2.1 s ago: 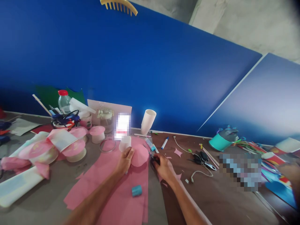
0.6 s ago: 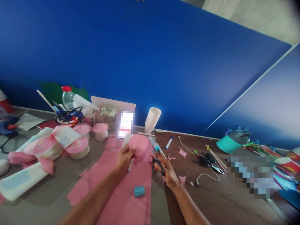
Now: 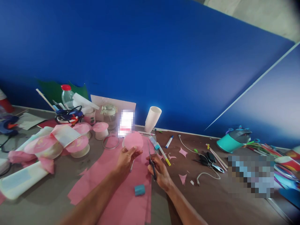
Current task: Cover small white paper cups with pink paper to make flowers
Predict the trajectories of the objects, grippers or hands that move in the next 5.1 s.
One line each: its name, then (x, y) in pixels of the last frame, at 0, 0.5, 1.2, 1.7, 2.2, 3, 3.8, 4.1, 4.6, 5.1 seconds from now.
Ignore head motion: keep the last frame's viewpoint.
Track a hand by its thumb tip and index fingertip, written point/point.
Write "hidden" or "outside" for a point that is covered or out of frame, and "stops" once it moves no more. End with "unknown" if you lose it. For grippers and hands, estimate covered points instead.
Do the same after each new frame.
pink paper circle: (134, 142) (138, 143) (140, 144) (140, 144) (140, 144) (139, 143) stops
left hand: (138, 145)/(135, 147) (142, 149)/(140, 156) (145, 150)/(142, 158) (145, 150)/(142, 160) (144, 149)/(142, 155) (140, 147)/(136, 152) (136, 144)/(132, 151) (136, 144)/(133, 151) (137, 144)/(134, 152) (137, 145)/(135, 152)
right hand: (147, 165)/(146, 161) (146, 164)/(143, 163) (147, 162)/(143, 162) (147, 161)/(143, 163) (146, 160)/(145, 162) (157, 170)/(148, 168) (153, 173)/(150, 169) (149, 173)/(150, 171) (143, 172)/(145, 170) (141, 172)/(144, 171)

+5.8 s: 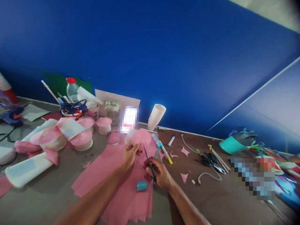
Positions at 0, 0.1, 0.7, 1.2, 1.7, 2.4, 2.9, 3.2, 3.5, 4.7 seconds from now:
black-handled scissors: (150, 164) (149, 164) (149, 164) (149, 164) (149, 164) (149, 163) (149, 164) (151, 165) (160, 157) (154, 157)
right hand: (143, 168)/(146, 166) (143, 169)/(145, 167) (144, 169)/(145, 167) (146, 168)/(146, 166) (145, 169)/(145, 166) (144, 168)/(144, 165) (145, 168)/(145, 166) (146, 171)/(147, 168) (156, 159)/(156, 154) (156, 157)/(152, 154)

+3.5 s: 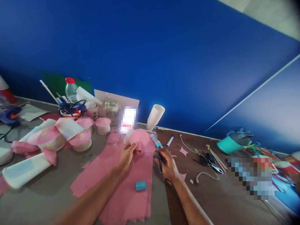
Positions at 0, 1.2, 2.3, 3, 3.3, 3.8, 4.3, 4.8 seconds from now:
pink paper circle: (140, 139) (145, 143) (148, 151) (138, 145) (140, 145) (139, 142) (147, 150) (146, 155)
black-handled scissors: (159, 157) (154, 157) (155, 156) (154, 161) stops
white and blue glue stick: (157, 141) (157, 141) (157, 141) (154, 140) (159, 140) (164, 143) (164, 145) (163, 146)
left hand: (139, 141)/(136, 148) (144, 144)/(139, 150) (147, 149)/(145, 152) (141, 142)/(137, 147) (142, 144)/(138, 148) (141, 142)/(135, 152) (146, 146)/(137, 155) (145, 153)/(145, 144)
right hand: (155, 159)/(154, 154) (155, 157)/(151, 154) (156, 155)/(152, 154) (155, 144)/(155, 141) (159, 141)/(160, 140) (172, 137)/(166, 142) (173, 136)/(166, 143) (170, 137)/(164, 143)

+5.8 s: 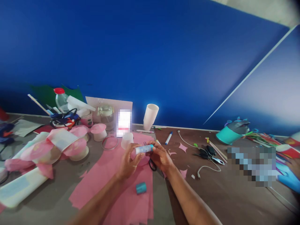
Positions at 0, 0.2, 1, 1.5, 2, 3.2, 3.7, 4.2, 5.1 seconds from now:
white and blue glue stick: (144, 149) (145, 150) (144, 149) (144, 150) (144, 150) (144, 151) (143, 151) (157, 146) (153, 151)
left hand: (142, 152)/(141, 147) (141, 152)/(141, 147) (141, 151)/(141, 148) (141, 151)/(141, 148) (142, 151)/(141, 148) (143, 153)/(142, 150) (143, 151)/(140, 150) (137, 150)/(140, 147) (137, 158)/(145, 153)
right hand: (153, 147)/(149, 143) (153, 145)/(150, 147) (149, 149)/(148, 150) (152, 148)/(149, 147) (151, 149)/(149, 149) (150, 145)/(148, 151) (151, 148)/(147, 149) (162, 137)/(160, 142) (155, 142)/(153, 148)

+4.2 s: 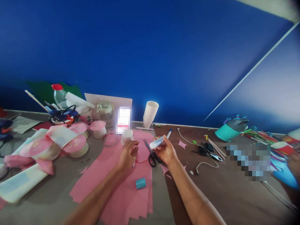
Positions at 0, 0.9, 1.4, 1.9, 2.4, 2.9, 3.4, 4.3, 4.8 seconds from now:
white and blue glue stick: (157, 143) (152, 148) (152, 149) (151, 152) (153, 150) (153, 150) (151, 152) (149, 151) (146, 162)
left hand: (136, 147)/(140, 144) (136, 155)/(145, 150) (139, 155)/(144, 149) (135, 161)/(142, 164) (133, 158)/(142, 161) (138, 160)/(141, 156) (138, 159)/(144, 158) (138, 160)/(143, 159) (138, 160)/(143, 161)
right hand: (162, 134)/(160, 139) (154, 139)/(153, 144) (153, 141)/(151, 146) (150, 144)/(150, 150) (155, 141)/(151, 146) (155, 141)/(152, 146) (152, 143)/(150, 148) (151, 145)/(149, 149) (142, 163)/(144, 162)

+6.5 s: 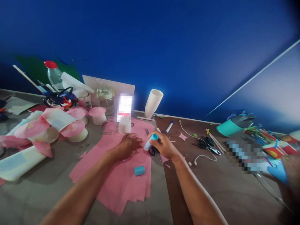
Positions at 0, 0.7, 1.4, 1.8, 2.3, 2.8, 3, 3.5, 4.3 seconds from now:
white and blue glue stick: (150, 142) (148, 145) (149, 143) (158, 140) (151, 148) (148, 147) (152, 149) (147, 146) (147, 155)
right hand: (149, 139)/(149, 139) (145, 141)/(147, 142) (145, 140)/(147, 141) (157, 132)/(156, 136) (147, 142)/(151, 145) (142, 142)/(148, 145) (148, 142)/(152, 145) (142, 140)/(148, 143) (139, 148)/(147, 150)

